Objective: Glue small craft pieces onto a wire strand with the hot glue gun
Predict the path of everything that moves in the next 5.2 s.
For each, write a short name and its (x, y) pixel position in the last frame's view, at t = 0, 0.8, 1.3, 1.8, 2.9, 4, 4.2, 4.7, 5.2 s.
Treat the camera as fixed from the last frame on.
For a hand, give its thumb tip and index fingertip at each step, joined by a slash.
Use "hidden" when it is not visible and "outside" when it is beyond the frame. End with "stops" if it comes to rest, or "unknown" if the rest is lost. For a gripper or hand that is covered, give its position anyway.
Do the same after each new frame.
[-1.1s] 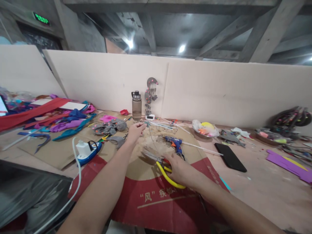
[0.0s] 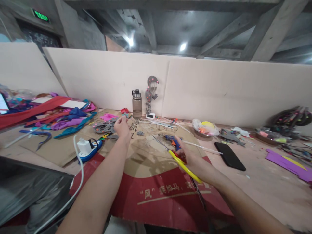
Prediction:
scissors with yellow and red handles: (175, 155) (169, 137) (173, 142) (172, 143) (172, 143) (171, 144) (171, 144) (171, 145) (157, 157)
small gray craft piece on a strand: (125, 116) (147, 119) (149, 121) (152, 122) (153, 123) (153, 123) (153, 124) (148, 122) (148, 120)
left hand: (126, 115)/(125, 119) (147, 120)/(146, 121) (150, 122)/(148, 123) (151, 123)/(151, 125) (153, 125)/(152, 128) (153, 125)/(151, 128) (153, 125)/(151, 128) (148, 122)/(146, 125) (147, 121)/(145, 124)
right hand: (178, 162)/(176, 138) (161, 138)/(162, 136) (167, 142)/(168, 149) (166, 144)/(163, 145) (166, 145)/(163, 145) (166, 144)/(163, 146) (166, 144)/(163, 146) (164, 146)/(163, 147) (159, 159)/(156, 153)

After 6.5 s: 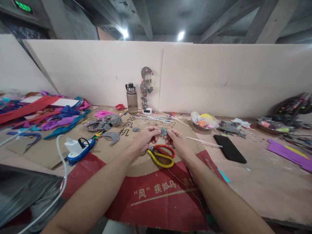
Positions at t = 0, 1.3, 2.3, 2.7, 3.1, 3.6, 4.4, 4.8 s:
blue hot glue gun: hidden (176, 125) (171, 124) stops
small gray craft piece on a strand: (164, 132) (153, 123) (148, 119) stops
left hand: (163, 131)/(160, 135) (154, 125)/(150, 127) (150, 122)/(147, 125) stops
right hand: (166, 130)/(166, 137) (175, 131)/(177, 130) (169, 129)/(170, 127) (169, 130)/(169, 129) stops

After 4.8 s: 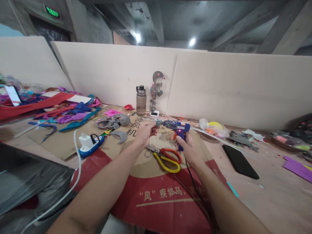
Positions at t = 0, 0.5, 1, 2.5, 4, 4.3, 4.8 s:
scissors with yellow and red handles: (166, 157) (166, 157) (166, 157) (166, 157) (160, 153) (167, 148) (166, 149)
blue hot glue gun: (179, 129) (180, 129) (179, 130) (178, 130) (184, 143) stops
small gray craft piece on a strand: (158, 122) (158, 122) (159, 123) (158, 123) (148, 115) (148, 116) (151, 117)
left hand: (158, 123)/(157, 126) (156, 123)/(156, 126) (156, 123)/(157, 127) (156, 124)/(156, 127) (147, 117)/(146, 117) (147, 117)/(146, 118) (149, 119)/(150, 118)
right hand: (177, 136)/(178, 135) (177, 136)/(177, 136) (176, 136)/(177, 136) (176, 136)/(177, 138) (167, 159)/(164, 150) (168, 152)/(167, 146) (171, 152)/(171, 147)

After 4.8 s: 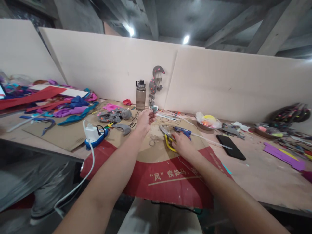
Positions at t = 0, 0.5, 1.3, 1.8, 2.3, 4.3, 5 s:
scissors with yellow and red handles: (168, 138) (177, 139) (168, 138) (175, 128) (174, 130) (173, 138) (173, 138)
small gray craft piece on a strand: (155, 109) (154, 110) (156, 137) (155, 107) (117, 93) (168, 120) (167, 119)
left hand: (153, 110)/(154, 110) (153, 111)/(154, 110) (154, 138)/(156, 136) (153, 106)/(153, 106) (120, 92)/(121, 93) (167, 121)/(167, 121) (167, 120)/(166, 119)
right hand: (173, 141)/(172, 138) (157, 137)/(158, 139) (172, 141)/(174, 137) (175, 130)/(176, 128) (175, 133)/(172, 129) (181, 124)/(177, 124) (177, 125)/(173, 126)

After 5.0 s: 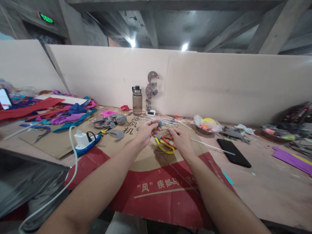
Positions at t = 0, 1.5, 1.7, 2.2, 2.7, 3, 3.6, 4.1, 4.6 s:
small gray craft piece on a strand: (159, 124) (166, 130) (168, 129) (168, 129) (166, 128) (166, 129) (167, 130) (159, 126) (129, 112)
left hand: (159, 124)/(158, 123) (165, 128)/(165, 129) (153, 122)/(153, 125) (167, 127)/(165, 130) (166, 129)/(164, 131) (166, 130)/(165, 132) (168, 133)/(168, 131) (161, 124)/(158, 127) (128, 108)/(127, 111)
right hand: (170, 129)/(166, 130) (170, 129)/(168, 130) (172, 128)/(170, 130) (171, 129)/(169, 132) (171, 128)/(167, 130) (170, 130)/(168, 130) (170, 131)/(169, 131) (168, 130)/(165, 133) (178, 126)/(174, 128)

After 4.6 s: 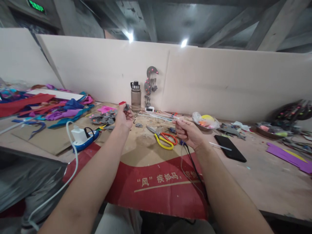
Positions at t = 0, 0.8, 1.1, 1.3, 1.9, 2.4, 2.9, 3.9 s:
blue hot glue gun: (175, 132) (178, 133) (180, 123) (179, 118) (184, 118) (175, 118) (173, 120) (171, 121)
small gray craft piece on a strand: (127, 108) (148, 120) (151, 117) stops
left hand: (127, 103)/(126, 106) (150, 114)/(149, 116) (156, 117)/(155, 119) (156, 118)/(155, 119) (158, 121)/(156, 121) (156, 118)/(153, 119) stops
right hand: (177, 121)/(173, 124) (177, 138)/(179, 140) (178, 129)/(178, 128) (175, 126)/(177, 120) (175, 121)/(178, 121) (170, 124)/(171, 125) (168, 126)/(169, 121) (167, 126)/(166, 126)

